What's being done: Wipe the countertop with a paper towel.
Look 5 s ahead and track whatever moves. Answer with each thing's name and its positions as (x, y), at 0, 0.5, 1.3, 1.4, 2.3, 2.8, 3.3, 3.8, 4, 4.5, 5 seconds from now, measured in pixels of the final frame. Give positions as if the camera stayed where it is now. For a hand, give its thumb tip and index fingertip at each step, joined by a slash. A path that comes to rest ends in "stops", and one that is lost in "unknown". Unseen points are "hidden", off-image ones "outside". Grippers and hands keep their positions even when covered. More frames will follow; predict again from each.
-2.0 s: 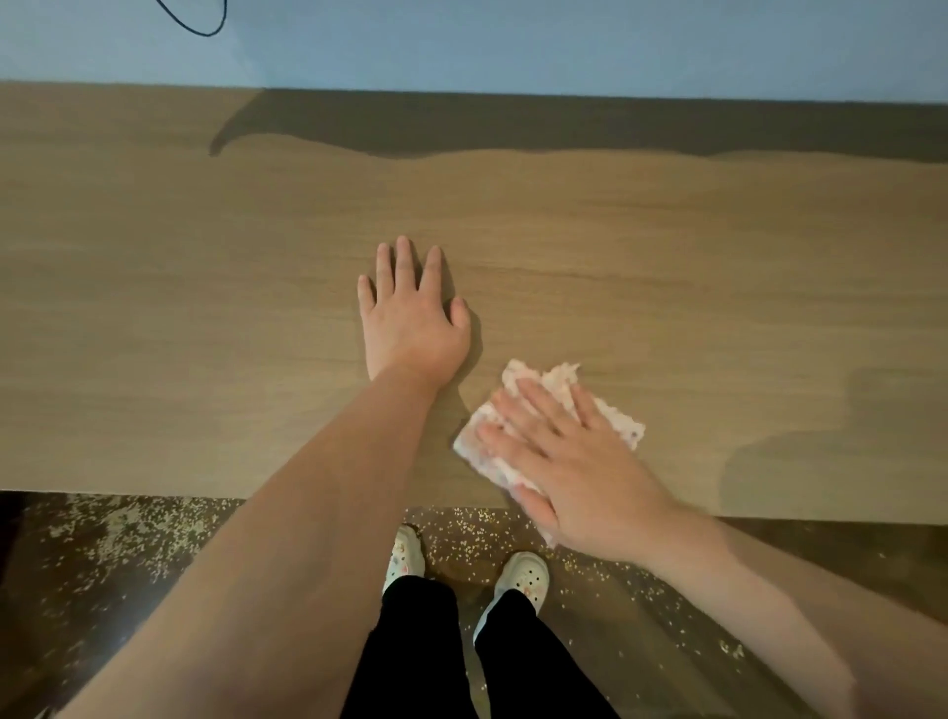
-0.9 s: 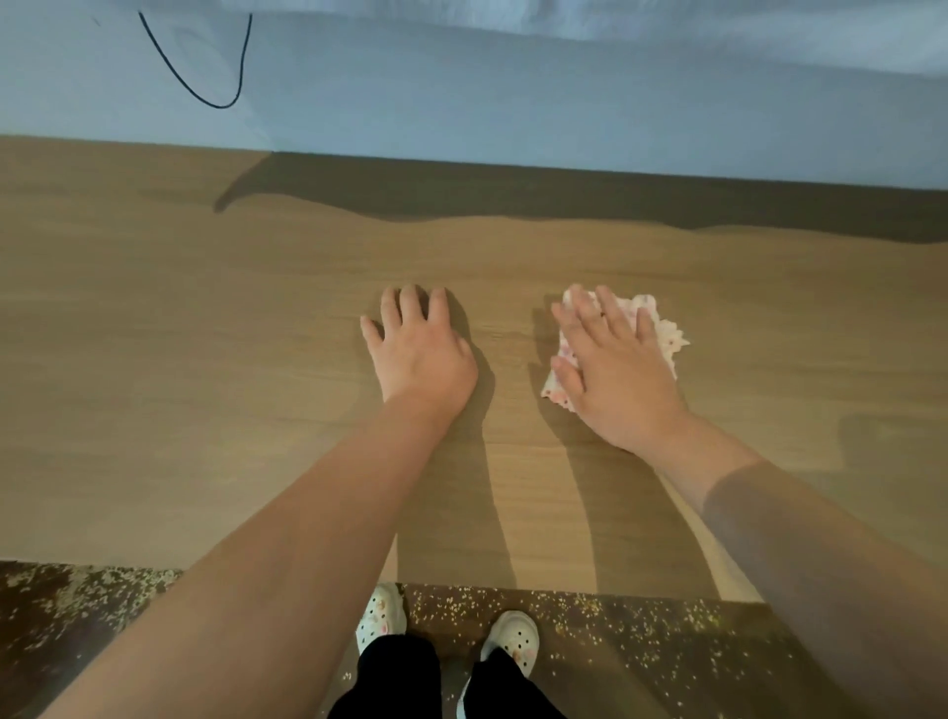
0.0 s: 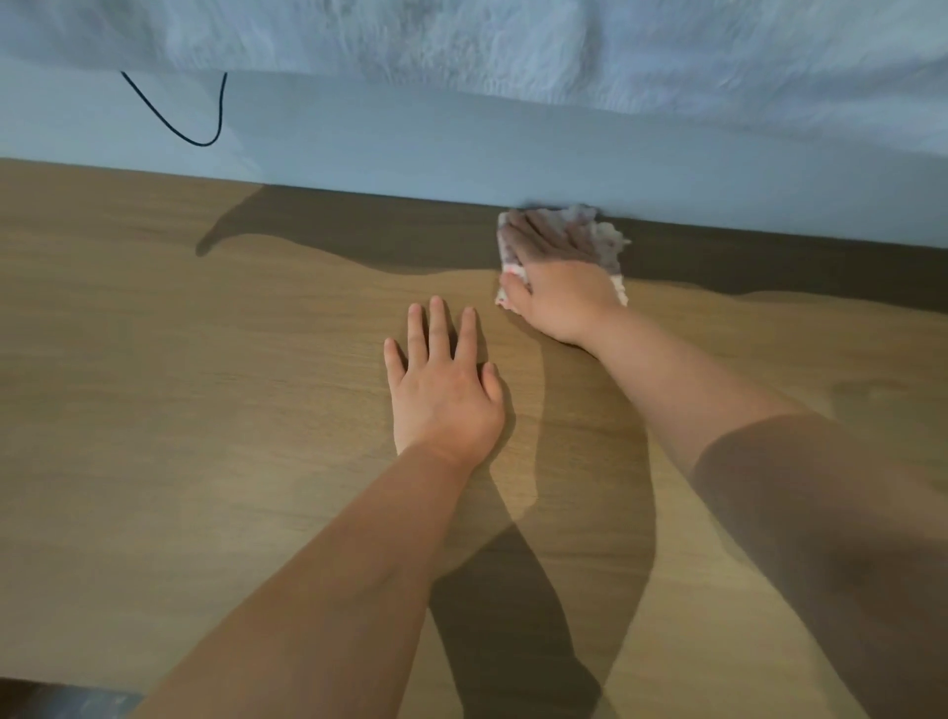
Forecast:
white paper towel with colored dots: (561, 259) (685, 287) (654, 318) (655, 312) (677, 375) (731, 464) (753, 631) (768, 651) (847, 514) (814, 431) (747, 447)
left hand: (484, 356)/(463, 298) (486, 357)/(464, 300) (485, 357)/(463, 300) (485, 357)/(463, 301) (486, 357)/(464, 303) (579, 444)/(540, 387) (596, 471)/(556, 406) (595, 470)/(555, 407) (597, 469)/(556, 406) (598, 469)/(556, 406) (616, 393)/(582, 339)
right hand: (505, 268)/(504, 220) (627, 271)/(650, 245) (603, 309)/(629, 265) (603, 291)/(640, 259) (620, 357)/(641, 311) (677, 480)/(668, 412) (707, 672)/(666, 587) (737, 712)/(685, 632) (810, 536)/(777, 460) (755, 428)/(758, 368) (719, 487)/(683, 428)

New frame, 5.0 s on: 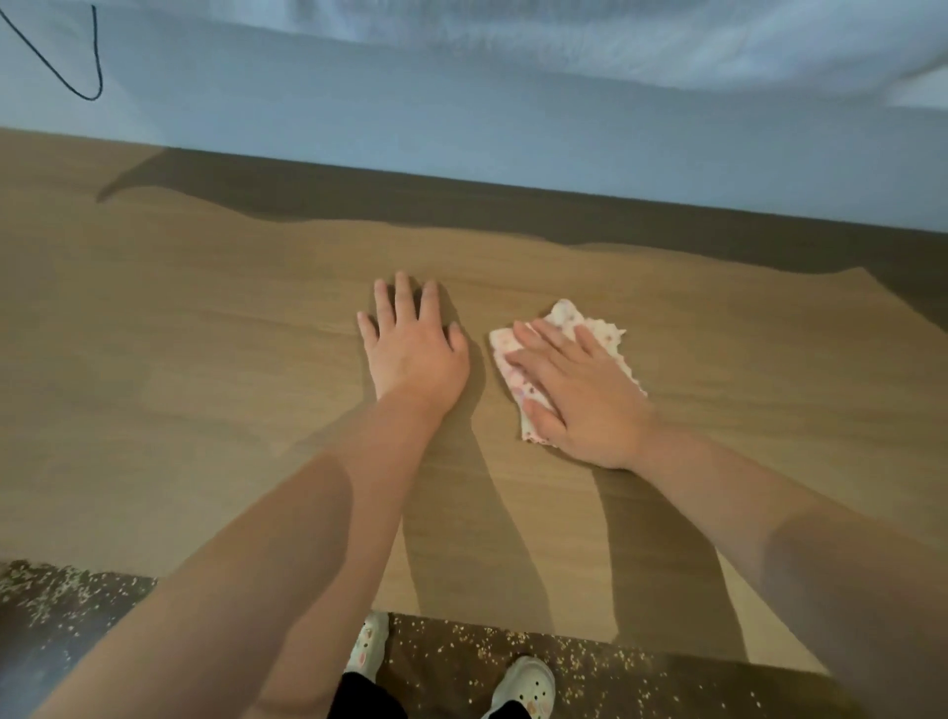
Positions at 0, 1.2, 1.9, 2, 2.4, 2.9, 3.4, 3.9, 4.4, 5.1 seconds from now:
white paper towel with colored dots: (563, 372) (606, 273) (612, 354) (612, 354) (635, 296) (591, 344) (659, 413) (741, 538) (731, 558) (800, 410)
left hand: (449, 323)/(427, 278) (467, 317)/(436, 270) (466, 320)/(436, 272) (466, 318)/(436, 272) (467, 319)/(436, 272) (468, 321)/(438, 274) (519, 364)/(493, 320) (602, 395)/(579, 341) stops
right hand: (526, 401)/(516, 359) (556, 269)/(572, 231) (607, 369)/(570, 310) (611, 321)/(617, 272) (599, 264)/(638, 236) (557, 330)/(563, 305) (604, 415)/(622, 349) (693, 577)/(671, 489) (693, 607)/(656, 524) (754, 419)/(743, 354)

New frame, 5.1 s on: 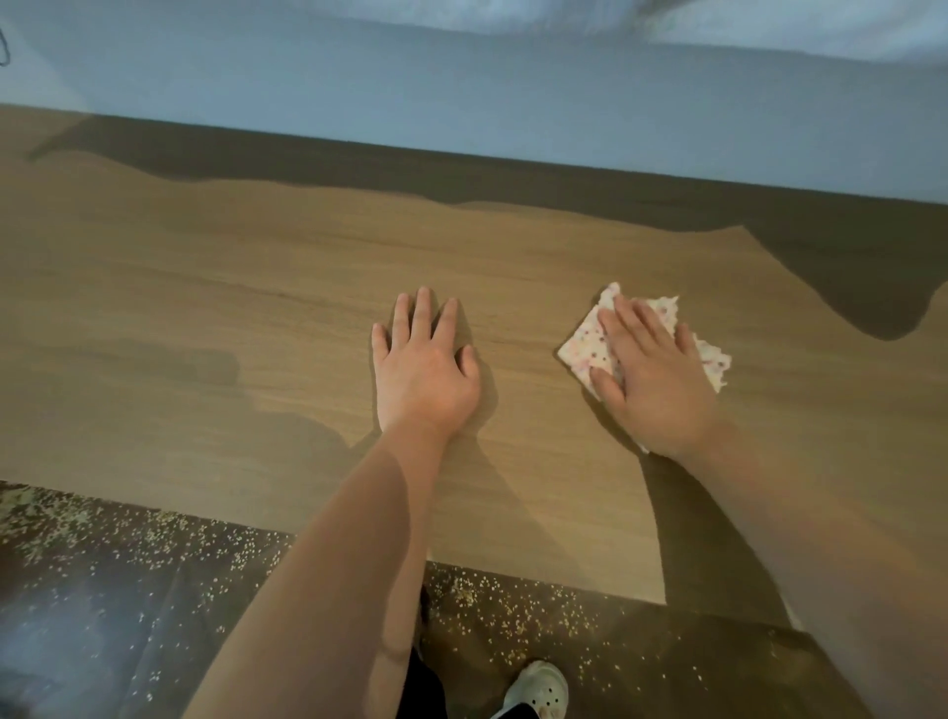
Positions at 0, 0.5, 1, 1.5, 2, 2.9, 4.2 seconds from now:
white paper towel with colored dots: (641, 357) (659, 301) (607, 307) (623, 248) (625, 209) (598, 337) (825, 405)
left hand: (461, 342)/(446, 293) (462, 343)/(447, 293) (462, 338)/(445, 293) (476, 261)/(452, 217) (475, 262)/(453, 217) (477, 264)/(456, 219) (594, 370)/(562, 320)
right hand: (594, 364)/(606, 307) (615, 290)/(645, 252) (569, 306)/(585, 281) (586, 254)/(599, 214) (596, 214)/(597, 184) (563, 362)/(559, 316) (774, 403)/(790, 354)

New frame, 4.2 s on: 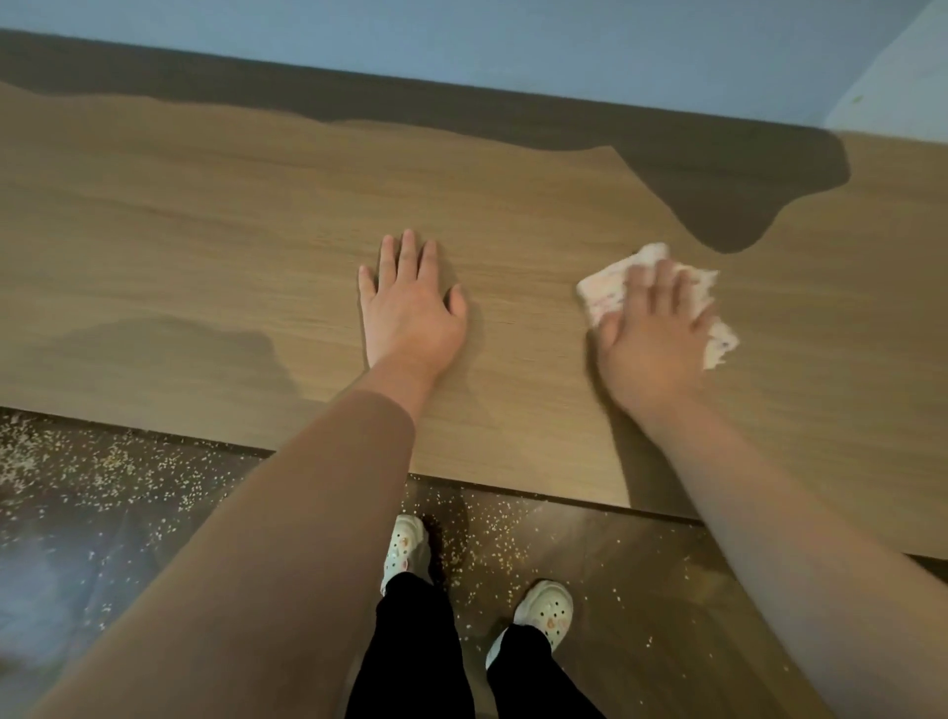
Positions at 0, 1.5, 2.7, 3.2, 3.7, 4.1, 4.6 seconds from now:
white paper towel with colored dots: (656, 311) (686, 242) (727, 172) (699, 178) (694, 218) (708, 259) (745, 330)
left hand: (450, 282)/(424, 236) (467, 252)/(446, 223) (527, 232)/(497, 184) (524, 235)/(497, 187) (526, 234)/(499, 186) (528, 237)/(506, 193) (595, 321)/(581, 270)
right hand: (612, 311)/(637, 268) (647, 248)/(664, 204) (685, 153)/(722, 134) (657, 169)/(683, 136) (654, 216)/(675, 191) (664, 257)/(694, 218) (705, 340)/(723, 291)

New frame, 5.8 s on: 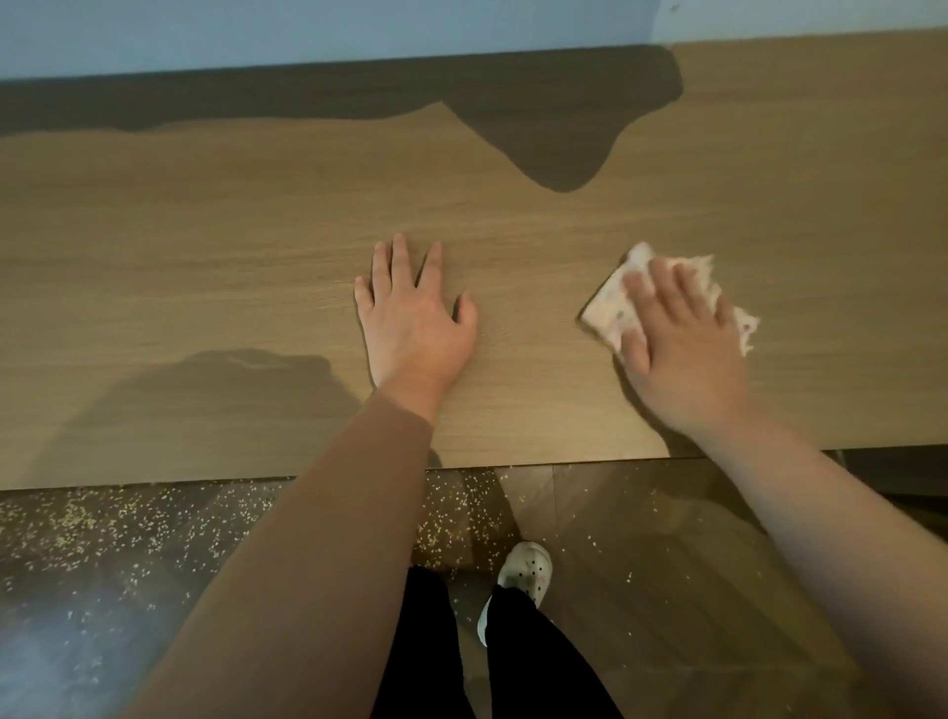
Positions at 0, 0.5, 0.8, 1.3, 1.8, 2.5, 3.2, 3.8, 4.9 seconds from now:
white paper towel with colored dots: (667, 314) (632, 277) (633, 274) (644, 277) (690, 257) (579, 176) (647, 216) (705, 262) (725, 164)
left hand: (460, 289)/(428, 238) (460, 291)/(428, 238) (463, 289)/(429, 237) (465, 290)/(429, 237) (548, 281)/(513, 228) (545, 279)/(504, 228) (555, 284)/(528, 229) (565, 284)/(530, 231) (638, 230)/(601, 183)
right hand: (630, 322)/(637, 269) (586, 279)/(619, 229) (589, 284)/(604, 235) (593, 290)/(611, 234) (650, 297)/(627, 247) (536, 186)/(519, 142) (608, 231)/(587, 185) (666, 283)/(641, 232) (683, 181)/(669, 135)

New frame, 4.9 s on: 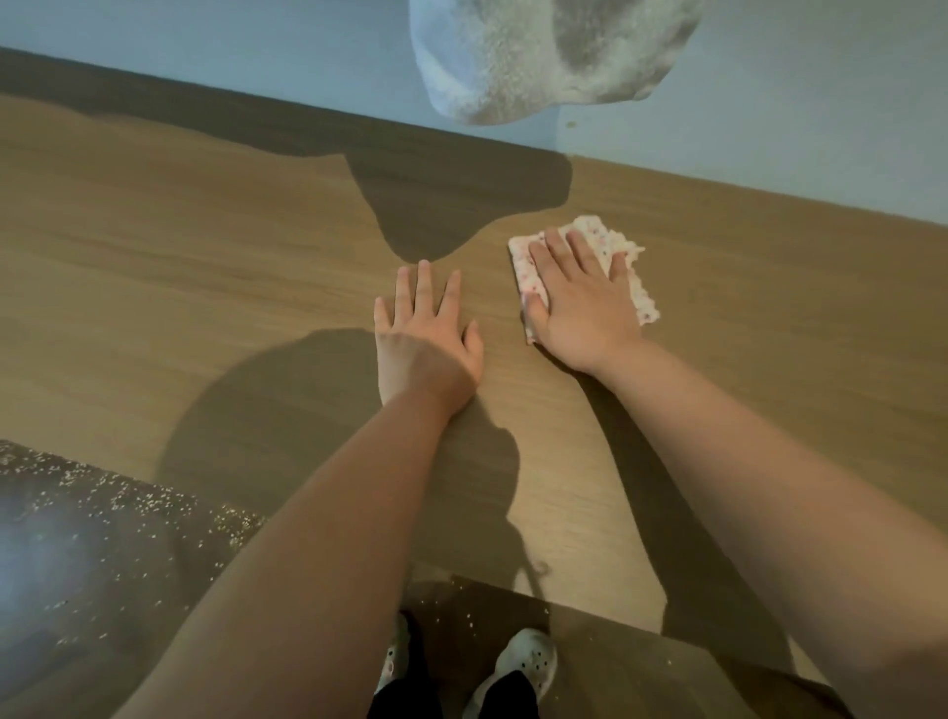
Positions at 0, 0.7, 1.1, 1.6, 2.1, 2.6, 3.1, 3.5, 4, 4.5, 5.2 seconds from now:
white paper towel with colored dots: (579, 279) (549, 197) (643, 224) (610, 215) (622, 341) (617, 446) (725, 556) (776, 491) (759, 433) (798, 364) (734, 228)
left hand: (469, 317)/(449, 263) (471, 318)/(450, 261) (471, 318)/(449, 261) (470, 319)/(448, 263) (469, 323)/(451, 266) (475, 319)/(469, 272) (602, 389)/(577, 331) (603, 390)/(578, 330) (601, 388)/(574, 330) (648, 317)/(627, 261) (655, 324)/(632, 269)
right hand: (529, 284)/(538, 237) (502, 203)/(502, 162) (591, 217)/(614, 184) (556, 212)/(572, 175) (568, 342)/(583, 295) (567, 473)/(554, 412) (684, 595)/(646, 523) (719, 498)/(713, 429) (718, 455)/(686, 395) (759, 379)/(724, 325) (691, 232)/(680, 196)

